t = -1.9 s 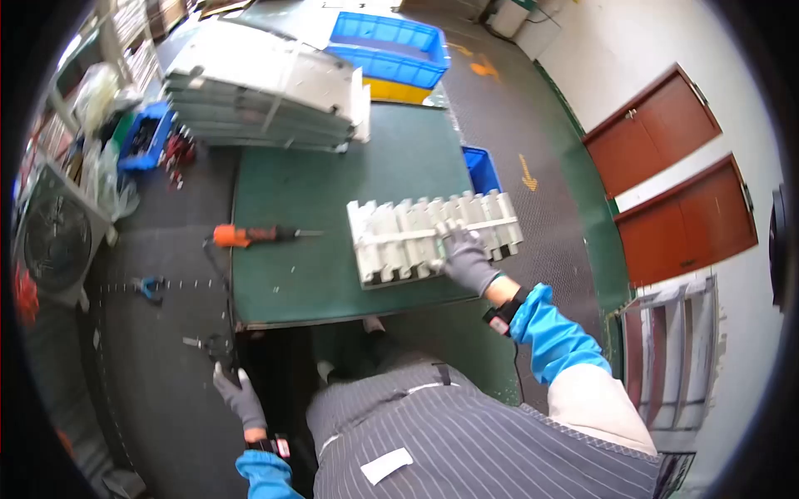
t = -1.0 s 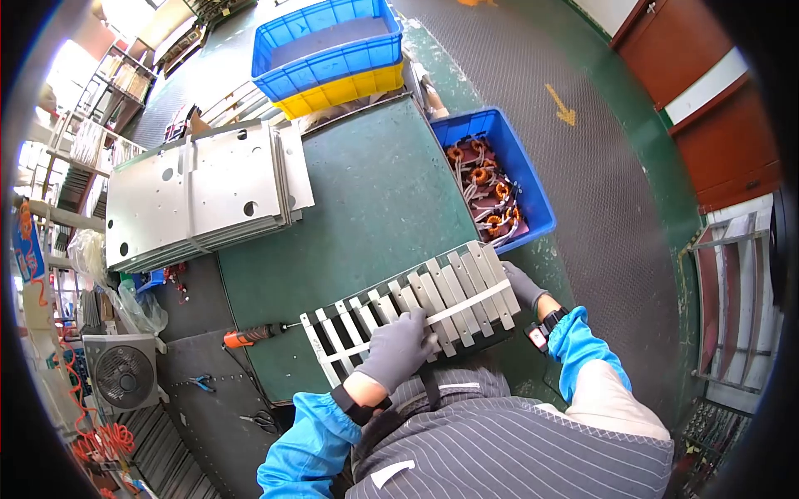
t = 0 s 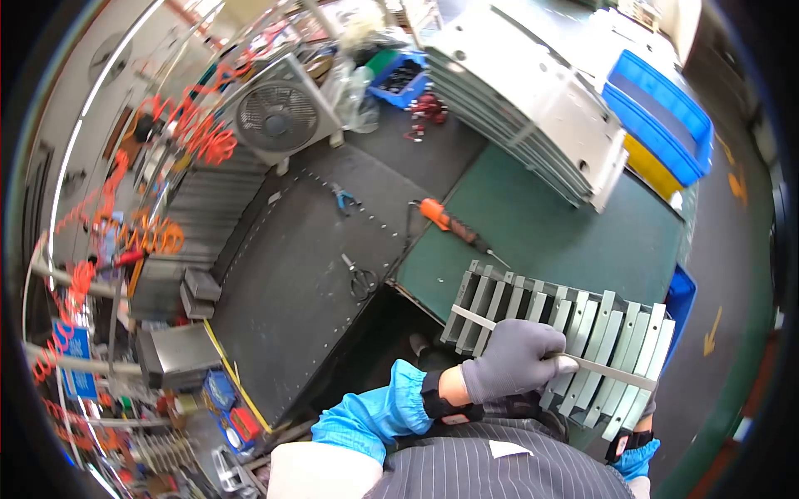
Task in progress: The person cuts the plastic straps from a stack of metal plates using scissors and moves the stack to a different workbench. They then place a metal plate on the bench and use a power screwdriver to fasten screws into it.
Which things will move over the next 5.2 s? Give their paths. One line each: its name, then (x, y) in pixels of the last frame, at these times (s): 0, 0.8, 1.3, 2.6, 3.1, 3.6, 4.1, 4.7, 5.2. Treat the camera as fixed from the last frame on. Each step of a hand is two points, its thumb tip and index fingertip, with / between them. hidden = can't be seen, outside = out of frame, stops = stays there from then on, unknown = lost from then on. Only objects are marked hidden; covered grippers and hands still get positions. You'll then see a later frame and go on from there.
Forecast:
stack of metal plates: (558, 349) (299, 262) (266, 193) (258, 203) (262, 208) (250, 200) stops
black scissors: (358, 277) (358, 277) (358, 277) (352, 294) (351, 299) (319, 246) (313, 241) stops
white plastic strap: (587, 366) (283, 249) (241, 186) stops
left hand: (572, 364)/(549, 359) (234, 249)/(234, 255) (238, 229)/(246, 231) (242, 247)/(241, 238) (249, 251)/(247, 240) (230, 241)/(232, 234) (233, 250)/(238, 241) (242, 241)/(250, 238) (249, 245)/(254, 234)
right hand: (619, 417)/(609, 415) (379, 250)/(372, 245) (241, 159)/(242, 167) (358, 292)/(350, 275) (354, 292)/(346, 282) (317, 239)/(305, 231) (303, 237)/(294, 225) (296, 240)/(289, 226) (297, 240)/(293, 229)

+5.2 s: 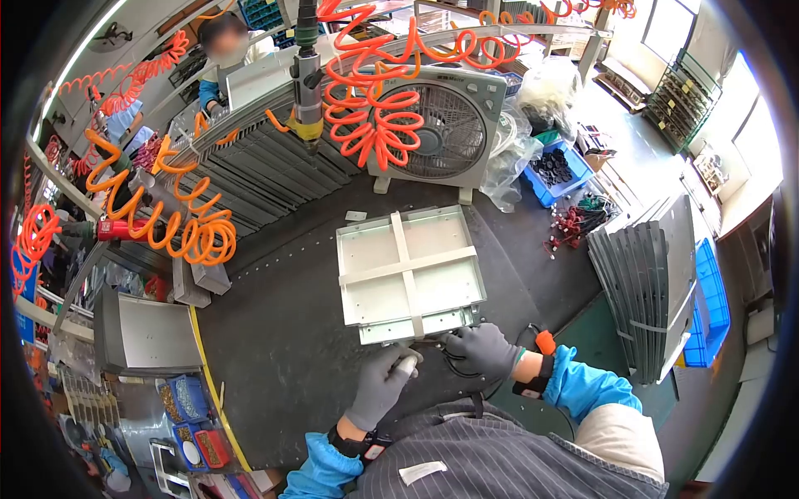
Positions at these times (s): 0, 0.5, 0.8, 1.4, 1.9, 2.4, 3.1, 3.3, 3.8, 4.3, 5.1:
black scissors: (444, 347) (445, 350) (455, 357) (475, 325) (479, 324) (470, 314) (501, 329) stops
white plastic strap: (408, 277) (408, 277) (408, 277) (408, 277) (408, 277) (408, 277) (408, 277) (408, 277) (408, 277) (408, 277) (341, 305)
white plastic strap: (424, 262) (424, 262) (424, 262) (424, 262) (424, 262) (424, 262) (424, 262) (424, 262) (405, 261) (400, 273) (388, 380)
left hand: (409, 363)/(416, 345) (421, 352)/(420, 349) (418, 352)/(415, 350) (352, 350)/(348, 339) (439, 297)/(421, 253) (443, 302)/(421, 264) (408, 286)/(407, 244) (382, 285)/(380, 243) (330, 282)/(326, 244) (350, 342)/(339, 268) (329, 368)/(333, 329)
right hand: (455, 360)/(449, 339) (459, 354)/(454, 339) (473, 362)/(473, 351) (491, 332)/(485, 315) (502, 311)/(483, 325) (494, 300)/(478, 314) (519, 310)/(518, 296) (530, 276)/(527, 252) (451, 272)/(447, 257) (455, 339)/(441, 265) (452, 405)/(450, 381)

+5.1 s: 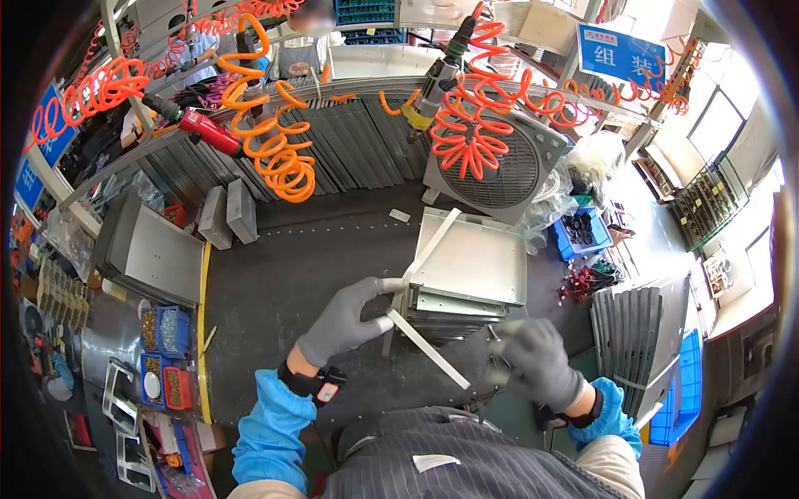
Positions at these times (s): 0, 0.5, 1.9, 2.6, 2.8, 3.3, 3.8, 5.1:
stack of metal plates: (467, 272) (467, 272) (467, 272) (466, 269) (468, 266) (476, 261) (459, 281) (307, 378)
white plastic strap: (412, 268) (385, 239) (374, 255) (362, 266) stops
white plastic strap: (427, 349) (405, 378) stops
left hand: (388, 320)/(402, 286) (371, 255)/(385, 241) (368, 278)/(380, 273) (409, 276)/(417, 282) (406, 266)/(425, 281) (415, 265)/(426, 275) (369, 305)/(382, 295) (267, 375)/(280, 375)
right hand: (490, 373)/(496, 349) (510, 308)/(514, 299) (507, 303)/(513, 299) (487, 317)/(480, 303) (488, 319)/(482, 300) (497, 308)/(489, 297) (504, 327)/(492, 321) (340, 366)/(328, 367)

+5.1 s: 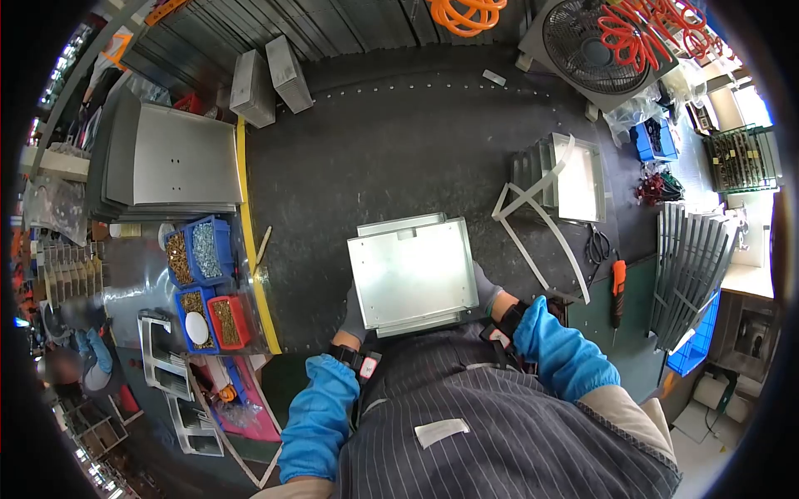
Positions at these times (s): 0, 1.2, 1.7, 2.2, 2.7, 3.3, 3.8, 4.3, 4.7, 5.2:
blue bin of silver screws: hidden hidden hidden hidden hidden (77, 190) (84, 197) (93, 204) (99, 209) (102, 287)
left hand: (360, 279)/(375, 276) (355, 274)/(376, 267) (267, 348)/(280, 339) (195, 392)/(203, 383) (112, 360)/(117, 350) (79, 208)/(83, 204) unknown
right hand: (454, 255)/(437, 257) (458, 237)/(432, 242) (522, 278)/(514, 244) (188, 366)/(179, 357) (145, 321)/(140, 316) (109, 284)/(110, 273) unknown

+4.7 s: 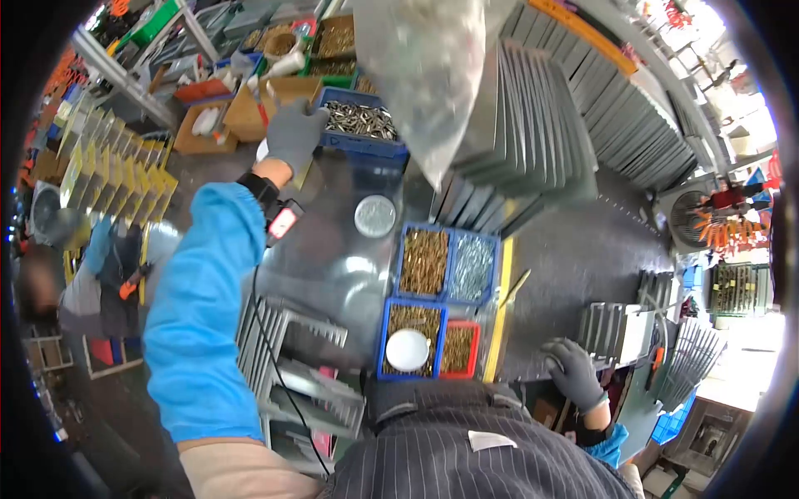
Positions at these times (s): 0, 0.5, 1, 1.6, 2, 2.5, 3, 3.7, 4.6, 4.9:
blue bin of silver screws: (360, 124) (378, 273) (550, 356) (558, 333) (549, 325) stops
power screwdriver with yellow band: hidden hidden hidden hidden (764, 279) (742, 234) (753, 265) (748, 369) (730, 363) (729, 356)
handful of silver screws: hidden hidden hidden hidden hidden hidden hidden hidden (577, 340) (638, 347)
left hand: (326, 108)/(310, 115) (333, 262)/(312, 258) (522, 352)/(506, 353) (543, 339)/(533, 331) (530, 341)/(522, 336) (566, 373)/(557, 367) (566, 333)/(566, 318) (554, 324)/(554, 316) (576, 332)/(583, 328) (640, 339)/(642, 332)
right hand: (551, 360)/(548, 349) (565, 388)/(561, 379) (608, 402)/(606, 394) (641, 406)/(642, 397) (707, 327)/(712, 317) (733, 222)/(733, 217) (753, 260)/(754, 248) (721, 384)/(732, 360) (712, 363)/(719, 349) (711, 356)/(721, 342)

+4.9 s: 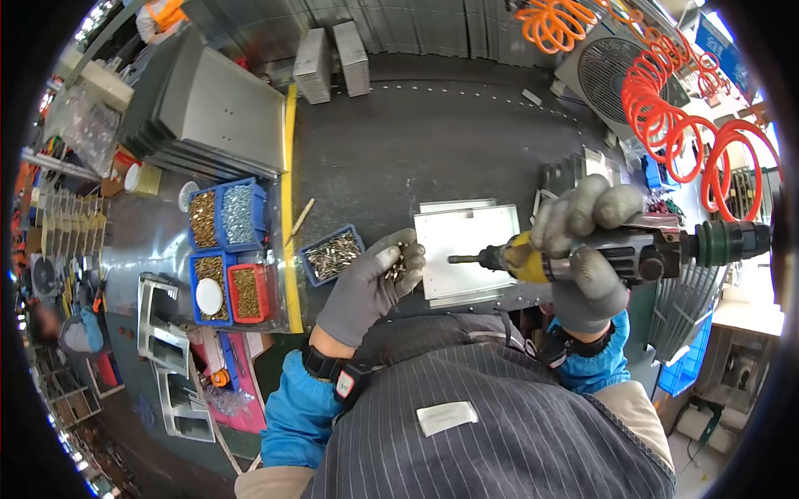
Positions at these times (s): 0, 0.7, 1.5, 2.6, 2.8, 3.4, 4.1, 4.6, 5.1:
power screwdriver with yellow band: (605, 253) (614, 216) (580, 201) (573, 213) (593, 220) (611, 247) (617, 255) (591, 261) (581, 256)
handful of silver screws: (398, 266) (466, 263) (464, 267) (464, 267) (465, 267) (484, 277) (483, 274) (468, 261) (468, 262)
left hand: (389, 248)/(410, 236) (471, 248)/(479, 258) (472, 243)/(484, 242) (472, 244)/(482, 240) (473, 243)/(484, 239) (496, 254)/(510, 252) (500, 252)/(512, 253) (479, 235)/(487, 233) (478, 235)/(487, 231)
right hand: (577, 268)/(611, 213) (601, 211)/(609, 179) (544, 201)/(559, 183) (542, 200)/(556, 183) (562, 208)/(580, 183) (603, 240)/(615, 212) (609, 246)/(622, 220) (560, 253)/(577, 239) (551, 254)/(561, 244)

